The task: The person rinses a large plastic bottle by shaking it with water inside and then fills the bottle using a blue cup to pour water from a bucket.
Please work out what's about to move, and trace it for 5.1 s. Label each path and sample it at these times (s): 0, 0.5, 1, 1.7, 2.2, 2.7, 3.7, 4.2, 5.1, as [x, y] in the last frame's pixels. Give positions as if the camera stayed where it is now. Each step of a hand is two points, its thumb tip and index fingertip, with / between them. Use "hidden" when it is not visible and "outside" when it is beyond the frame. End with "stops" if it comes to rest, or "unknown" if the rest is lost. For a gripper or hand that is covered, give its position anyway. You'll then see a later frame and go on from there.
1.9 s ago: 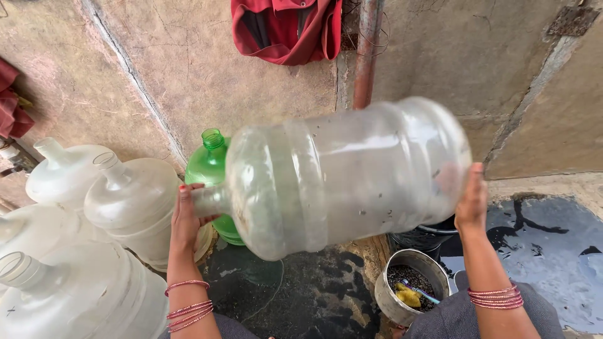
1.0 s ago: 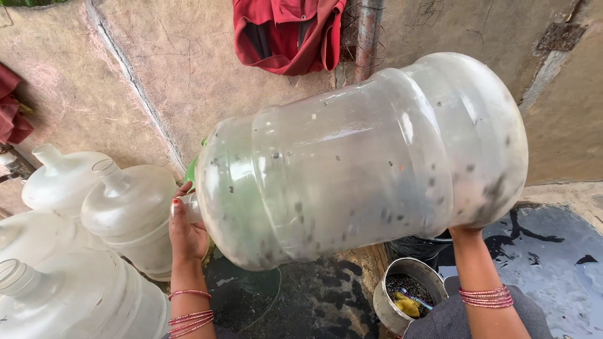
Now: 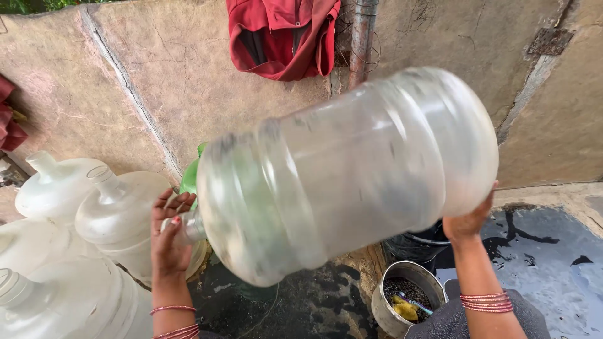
large clear plastic water bottle: [341, 176] [326, 214] [332, 160] [333, 254] [322, 176] [334, 249] [341, 195] [341, 162] [335, 244]
left hand: [176, 219]/[168, 193] [190, 214]/[209, 221] [172, 217]/[159, 190] [217, 225]/[218, 245] [172, 208]/[166, 187] [215, 228]/[221, 255] [208, 212]/[220, 218] [193, 211]/[191, 193] [210, 216]/[217, 229]
right hand: [495, 179]/[452, 166] [432, 188]/[422, 192] [481, 176]/[449, 159] [401, 206]/[420, 222] [487, 179]/[439, 169] [410, 198]/[423, 215] [463, 176]/[438, 175] [487, 175]/[455, 164] [408, 206]/[422, 220]

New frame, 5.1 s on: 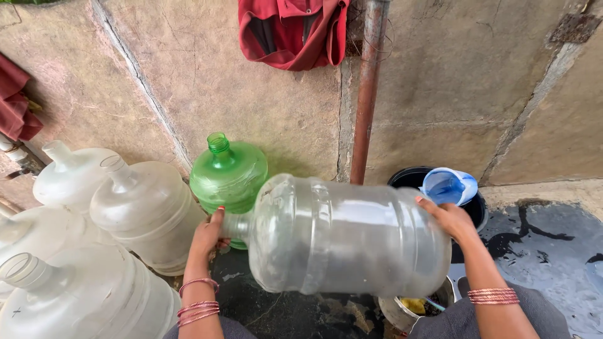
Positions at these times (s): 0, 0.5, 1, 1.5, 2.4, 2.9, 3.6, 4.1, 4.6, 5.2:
large clear plastic water bottle: [344, 237] [358, 168] [350, 246] [341, 138] [364, 135] [384, 157] [369, 144] [345, 173] [344, 199] [349, 181]
left hand: [219, 206]/[226, 219] [191, 196]/[203, 181] [236, 213]/[231, 232] [180, 199]/[182, 189] [202, 204]/[192, 185] [217, 198]/[225, 194] [204, 206]/[193, 177] [186, 201]/[201, 188] [214, 203]/[218, 201] [191, 200]/[213, 191]
right hand: [420, 201]/[435, 216] [501, 184]/[483, 158] [417, 201]/[438, 215] [513, 173]/[476, 141] [537, 167]/[502, 150] [514, 172]/[485, 153] [534, 176]/[499, 147] [486, 173]/[462, 160] [451, 178]/[444, 184] [492, 174]/[463, 161]

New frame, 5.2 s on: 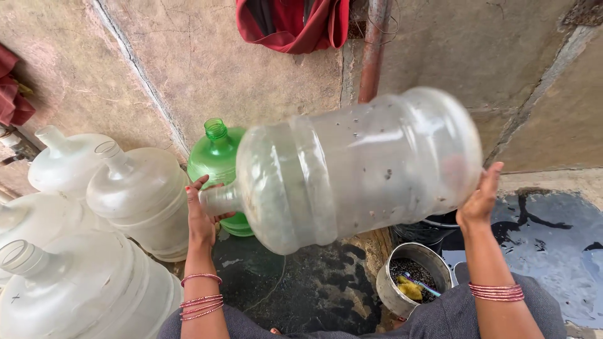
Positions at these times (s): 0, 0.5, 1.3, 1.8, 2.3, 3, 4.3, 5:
large clear plastic water bottle: [351, 171] [343, 187] [293, 223] [304, 240] [325, 215] [360, 175] [342, 137] [338, 229]
left hand: [187, 190]/[210, 181] [205, 190]/[202, 181] [300, 203]/[282, 189] [302, 201]/[281, 177] [216, 201]/[221, 199] [256, 191]/[220, 154] [172, 197]/[194, 157] [254, 199]/[239, 210]
right hand: [499, 165]/[468, 151] [453, 178]/[443, 171] [381, 201]/[391, 174] [305, 197]/[309, 167] unknown

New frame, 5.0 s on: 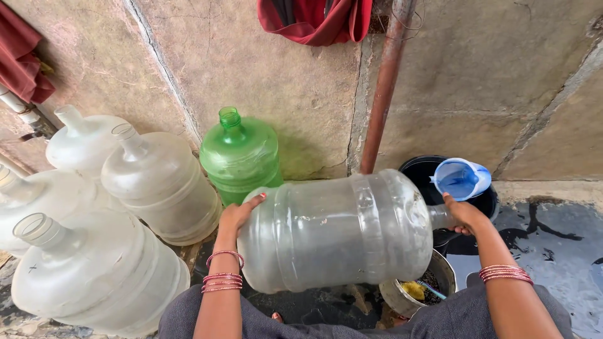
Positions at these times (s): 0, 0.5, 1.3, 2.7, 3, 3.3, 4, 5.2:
large clear plastic water bottle: [339, 232] [361, 148] [323, 164] [330, 186] [331, 223] [334, 142] [319, 219] [336, 143]
left hand: [260, 196]/[244, 207] [230, 228]/[205, 153] [196, 183]/[211, 168] [242, 184]/[226, 170] [253, 193]/[242, 195] [191, 192]/[198, 156] [237, 191]/[224, 199] [201, 191]/[200, 159]
right hand: [445, 189]/[445, 217] [530, 166]/[505, 160] [475, 168]/[462, 168] [464, 181]/[447, 198] [443, 192]/[439, 213] [499, 161]/[486, 152] [427, 188]/[428, 209] [496, 165]/[480, 160]

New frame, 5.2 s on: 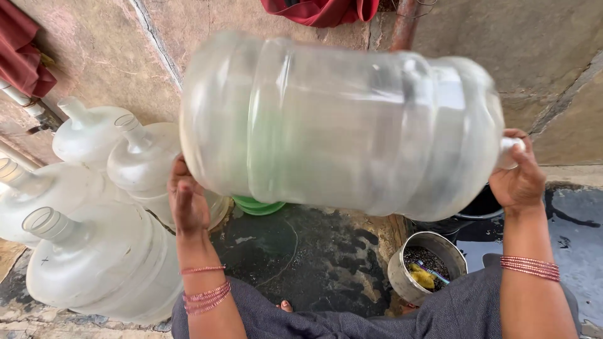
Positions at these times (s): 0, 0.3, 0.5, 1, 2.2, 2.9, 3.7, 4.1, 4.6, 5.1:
large clear plastic water bottle: [344, 127] [352, 125] [341, 157] [334, 134] [334, 128] [348, 162] [388, 204] [359, 148] [376, 160] [440, 134]
left hand: [202, 185]/[200, 150] [244, 204]/[201, 149] [247, 172]/[224, 155] [201, 180]/[197, 146] [224, 219]/[171, 149] [247, 170]/[240, 165] [290, 211]/[296, 213] [258, 224]/[266, 205] [220, 165]/[205, 114] [488, 100]/outside
right hand: [521, 145]/[503, 140] [516, 138]/[497, 133] [483, 147]/[469, 155] [497, 139]/[492, 140] [508, 133]/[488, 128] [495, 136]/[491, 141] [465, 120]/[484, 117] [434, 77]/[459, 59] [575, 239]/[551, 218] [456, 200]/[448, 187]

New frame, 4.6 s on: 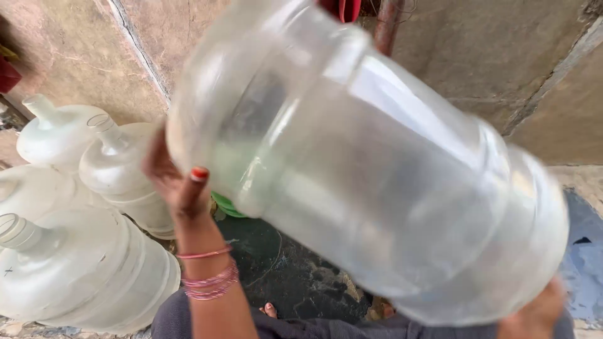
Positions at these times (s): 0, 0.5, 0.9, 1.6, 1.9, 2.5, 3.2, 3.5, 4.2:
large clear plastic water bottle: [367, 165] [429, 140] [469, 87] [330, 125] [323, 129] [325, 142] [360, 133] [353, 106] [302, 119]
left hand: [210, 171]/[193, 117] [484, 118]/outside [460, 175]/[383, 28] [403, 247]/[367, 200] [412, 244]/[377, 197] [410, 226]/[376, 190] [400, 229]/[371, 196] [392, 220]/[361, 186] [363, 225]/[333, 194]
right hand: [551, 239]/[529, 219] [441, 201]/[433, 188] [411, 174]/[408, 161] [379, 217]/[376, 205] [381, 219]/[379, 207] [390, 227]/[389, 218] [394, 206]/[389, 199] [376, 199]/[369, 191] [348, 201]/[338, 197]

